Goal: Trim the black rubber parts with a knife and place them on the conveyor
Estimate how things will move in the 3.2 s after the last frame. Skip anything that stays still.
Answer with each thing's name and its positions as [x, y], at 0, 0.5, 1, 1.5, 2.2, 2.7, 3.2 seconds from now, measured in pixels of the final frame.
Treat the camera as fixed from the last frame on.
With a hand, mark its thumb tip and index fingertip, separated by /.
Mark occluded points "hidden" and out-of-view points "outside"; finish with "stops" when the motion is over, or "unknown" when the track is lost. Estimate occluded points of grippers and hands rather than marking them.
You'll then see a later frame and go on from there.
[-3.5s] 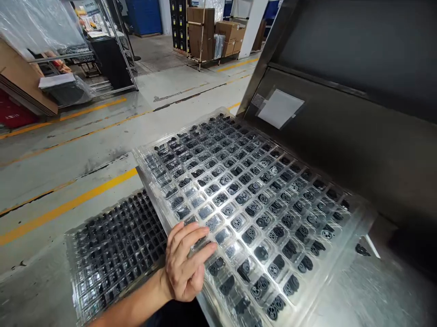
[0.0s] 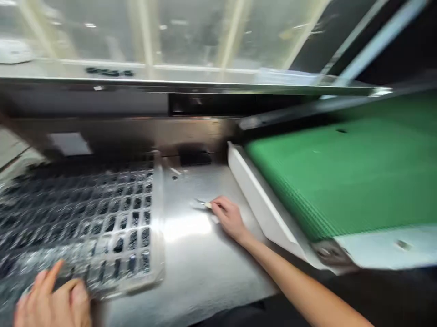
small knife with pale handle: [207, 204] [211, 207] [220, 201] [218, 200] [213, 199] hidden hidden
right hand: [213, 203]/[210, 208] [218, 205]/[215, 209] [225, 200]/[219, 205] [227, 199]/[216, 202] [220, 198]/[215, 200] unknown

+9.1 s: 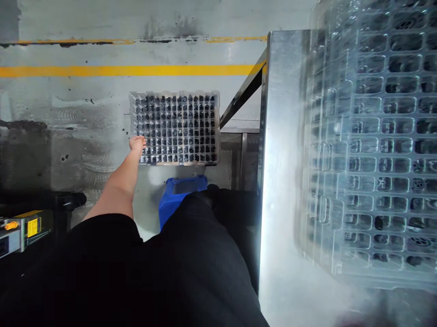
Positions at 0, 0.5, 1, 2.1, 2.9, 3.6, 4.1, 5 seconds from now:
left hand: [143, 133]/[144, 136] [129, 111]/[133, 118] unknown

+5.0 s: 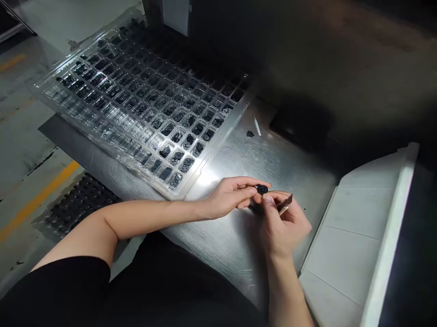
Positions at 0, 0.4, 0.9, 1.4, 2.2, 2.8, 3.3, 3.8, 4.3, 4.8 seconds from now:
small knife with pale handle: [285, 204] [285, 208] [289, 210] [297, 210] [273, 201] [274, 203] [273, 202] [278, 202] [286, 202] [287, 208]
black rubber part: [262, 189] [270, 194] [267, 193] [267, 196] [260, 183] [268, 186] [268, 185] [268, 187] [268, 187] [269, 200]
left hand: [266, 190]/[270, 187] [274, 196]/[269, 193] [271, 194]/[264, 192] [273, 201]/[266, 192] [274, 200]/[267, 183] [272, 195]/[271, 180] [270, 193]/[272, 179] [271, 194]/[273, 180] [271, 195]/[271, 182] [277, 212]/[269, 196]
right hand: [264, 193]/[262, 198] [265, 197]/[263, 200] [272, 197]/[269, 198] [267, 198]/[271, 197] [280, 200]/[264, 199] [270, 197]/[268, 204] [270, 197]/[269, 204] [272, 197]/[270, 204] [282, 197]/[274, 204] [276, 200]/[268, 210]

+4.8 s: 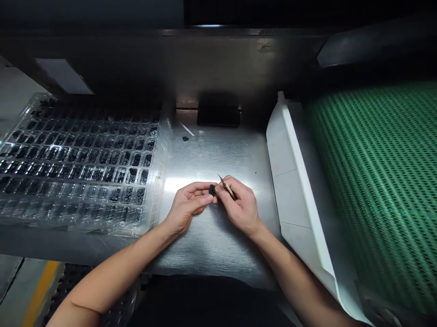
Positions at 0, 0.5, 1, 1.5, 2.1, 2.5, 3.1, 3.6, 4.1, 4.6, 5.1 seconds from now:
small knife with pale handle: [227, 188] [218, 210] [201, 212] [234, 188] [231, 185] [225, 187] [217, 189] [214, 185] [220, 185] stops
black rubber part: [212, 190] [197, 185] [200, 186] [199, 184] hidden hidden hidden hidden hidden hidden hidden
black rubber part: hidden [189, 205] [204, 195] [218, 185] [212, 190] [210, 190] [207, 190] [204, 187] [206, 187] [208, 186] [203, 180]
left hand: [216, 197]/[215, 186] [198, 183]/[196, 186] [199, 184]/[201, 187] [198, 186]/[199, 185] [209, 186]/[206, 192] [210, 187]/[207, 193] [209, 186]/[202, 192] [205, 189]/[202, 181] [205, 191]/[201, 178] [208, 193]/[204, 177] [204, 185]/[202, 173]
right hand: [217, 186]/[217, 198] [209, 203]/[204, 202] [201, 204]/[194, 203] [219, 184]/[218, 178] [214, 185]/[213, 190] [212, 185]/[208, 186] [211, 190]/[203, 186] [208, 188]/[206, 183] [212, 187]/[211, 184] [212, 187]/[210, 181] [215, 185]/[211, 180]

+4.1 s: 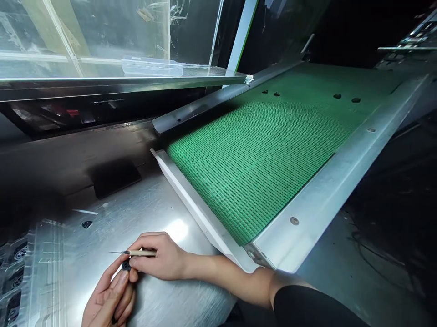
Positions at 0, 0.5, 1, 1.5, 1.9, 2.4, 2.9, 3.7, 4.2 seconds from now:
small knife with pale handle: [137, 253] [136, 252] [135, 252] [133, 259] [136, 253] [134, 259] [138, 259] [149, 251] [145, 257]
black rubber part: [126, 265] [127, 263] [116, 263] [105, 269] [105, 270] [106, 270] [127, 266] hidden hidden
left hand: [125, 273]/[125, 255] [128, 272]/[125, 254] [115, 270]/[116, 254] [108, 274]/[105, 256] [106, 274]/[105, 256] [107, 275]/[107, 255] [127, 273]/[131, 256] outside unknown
right hand: [128, 263]/[126, 259] [130, 262]/[125, 257] [129, 259]/[124, 255] [128, 265]/[129, 264] [130, 259]/[132, 259] [129, 262]/[132, 262] [128, 267]/[137, 271] [134, 262]/[142, 256] [132, 269]/[142, 261]

